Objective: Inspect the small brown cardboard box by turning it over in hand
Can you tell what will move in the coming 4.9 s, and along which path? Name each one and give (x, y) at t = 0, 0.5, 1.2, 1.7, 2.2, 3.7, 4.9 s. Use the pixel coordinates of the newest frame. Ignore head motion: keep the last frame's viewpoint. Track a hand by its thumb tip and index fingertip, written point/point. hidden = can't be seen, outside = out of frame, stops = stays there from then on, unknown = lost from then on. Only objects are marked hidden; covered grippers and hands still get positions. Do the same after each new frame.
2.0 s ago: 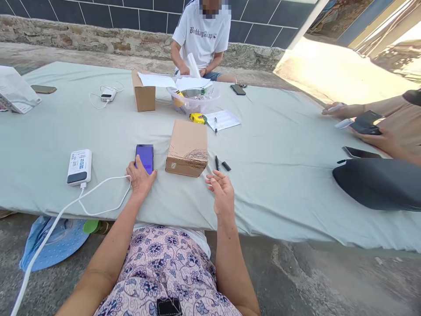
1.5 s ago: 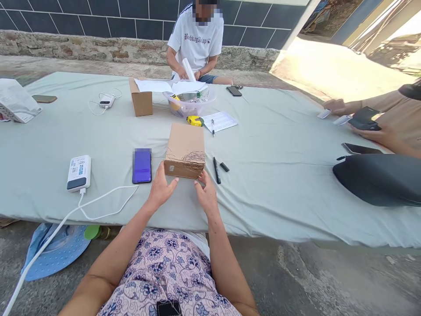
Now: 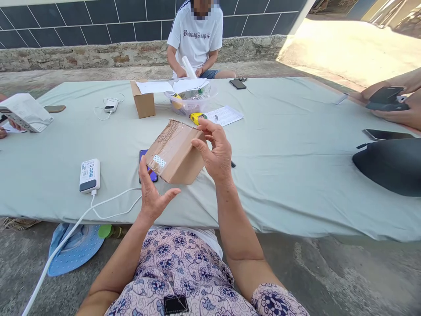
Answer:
small brown cardboard box with black scribbles: (176, 153) (179, 164) (193, 162) (189, 166) (186, 159) (183, 163) (184, 170)
left hand: (178, 187)/(145, 156) (160, 169)/(149, 156) (159, 170)/(158, 162) (157, 168)/(162, 172) (155, 169)/(162, 172) (172, 174)/(150, 166) (169, 173)/(149, 158)
right hand: (192, 140)/(195, 122) (196, 143)/(191, 138) (239, 149)/(228, 150) (223, 153)/(226, 139) (208, 175)/(215, 148) (194, 170)/(221, 155) (201, 173)/(217, 158)

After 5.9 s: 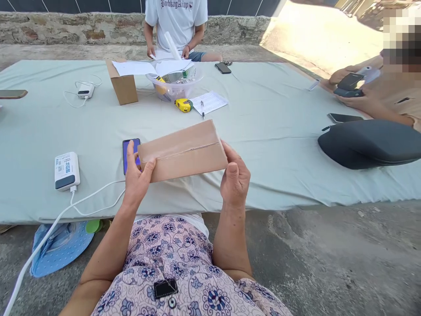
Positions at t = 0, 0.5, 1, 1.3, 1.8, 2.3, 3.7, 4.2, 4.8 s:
small brown cardboard box with black scribbles: (182, 154) (185, 155) (183, 158) (182, 160) (178, 168) (172, 175) (166, 160) (161, 154) (166, 159)
left hand: (156, 158)/(133, 142) (181, 183)/(158, 149) (174, 182)/(151, 149) (165, 182)/(147, 150) (152, 183)/(151, 155) (141, 189)/(147, 160) (135, 158)/(158, 154) (130, 157)/(150, 149) (142, 159)/(161, 154)
right hand: (231, 162)/(218, 143) (219, 143)/(205, 138) (206, 146)/(208, 131) (221, 144)/(214, 133) (220, 162)/(216, 132) (219, 163)/(206, 142) (195, 158)/(185, 145) (200, 153)/(191, 148) (177, 165)/(187, 146)

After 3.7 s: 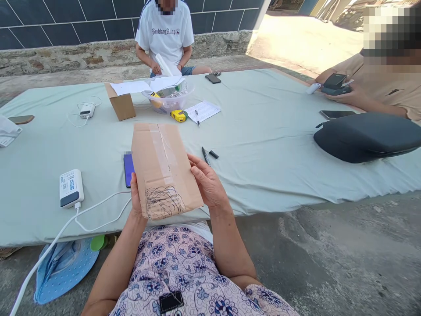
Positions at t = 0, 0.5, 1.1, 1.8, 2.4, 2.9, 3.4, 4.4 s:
small brown cardboard box with black scribbles: (164, 170) (160, 165) (165, 169) (156, 168) (150, 168) (163, 155) (161, 158) (158, 157)
left hand: (135, 171)/(157, 165) (130, 170)/(149, 161) (143, 171)/(160, 165) (152, 169)/(167, 162) (143, 169)/(164, 163) (147, 168)/(163, 160) (139, 171)/(153, 160) (132, 170)/(141, 158)
right hand: (190, 166)/(181, 155) (196, 161)/(188, 157) (174, 174)/(183, 156) (176, 185)/(179, 155) (171, 210)/(173, 163) (189, 182)/(189, 156) (170, 190)/(194, 151) (191, 180)/(187, 166)

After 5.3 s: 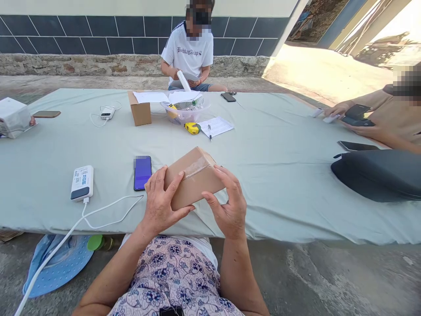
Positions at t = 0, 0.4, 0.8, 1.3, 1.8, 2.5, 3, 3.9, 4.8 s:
small brown cardboard box with black scribbles: (191, 178) (193, 178) (192, 177) (179, 172) (177, 166) (188, 173) (191, 179) (182, 176) (195, 179)
left hand: (192, 204)/(181, 173) (171, 186)/(156, 166) (170, 188)/(150, 167) (174, 189)/(155, 184) (156, 191)/(149, 186) (158, 191)/(150, 168) (161, 191)/(160, 172) (170, 197)/(180, 192) (173, 195)/(167, 178)
right hand: (203, 190)/(215, 169) (220, 185)/(228, 168) (229, 189)/(246, 167) (203, 183)/(213, 170) (212, 181)/(211, 172) (218, 180)/(225, 172) (220, 179)/(232, 167) (220, 179)/(220, 178) (213, 187)/(223, 172)

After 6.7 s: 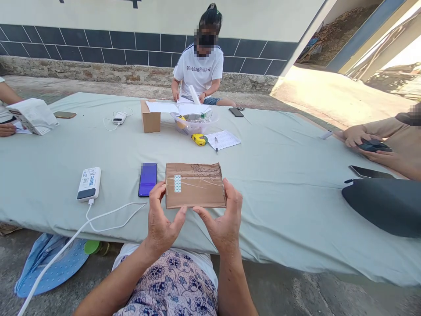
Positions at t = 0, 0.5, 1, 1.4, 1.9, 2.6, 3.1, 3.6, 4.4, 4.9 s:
small brown cardboard box with black scribbles: (195, 185) (194, 186) (192, 186) (183, 184) (184, 187) (184, 188) (186, 186) (189, 188) (186, 184) (187, 184)
left hand: (184, 206)/(166, 184) (177, 206)/(163, 183) (184, 211)/(178, 187) (185, 216)/(172, 192) (186, 219)/(182, 196) (182, 216)/(177, 195) (176, 211)/(169, 190) (174, 209)/(167, 189) (168, 203)/(160, 185) (167, 202)/(160, 184)
right hand: (194, 203)/(224, 179) (212, 198)/(229, 179) (224, 193)/(234, 179) (176, 204)/(198, 168) (200, 181)/(197, 179) (207, 178)/(203, 180) (224, 180)/(213, 178) (224, 181)/(215, 178) (213, 186)/(209, 173) (211, 190)/(207, 178)

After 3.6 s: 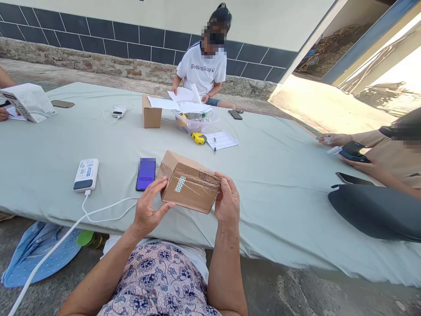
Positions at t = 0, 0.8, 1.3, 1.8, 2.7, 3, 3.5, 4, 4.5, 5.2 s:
small brown cardboard box with black scribbles: (189, 183) (186, 179) (186, 179) (187, 177) (197, 188) (185, 194) (183, 192) (186, 194) (188, 189) (188, 185)
left hand: (173, 202)/(167, 182) (167, 196)/(160, 179) (167, 195)/(160, 177) (169, 192)/(162, 175) (164, 188)/(165, 182) (176, 188)/(169, 168) (171, 187)/(170, 176) (173, 193)/(168, 176) (190, 212)/(164, 172) (190, 213)/(175, 182)
right hand: (223, 178)/(213, 175) (212, 182)/(208, 170) (209, 185)/(205, 175) (210, 192)/(210, 175) (218, 194)/(220, 177) (197, 207)/(198, 187) (194, 206)/(192, 189) (192, 209)/(192, 191) (181, 214)/(179, 197) (188, 201)/(188, 189)

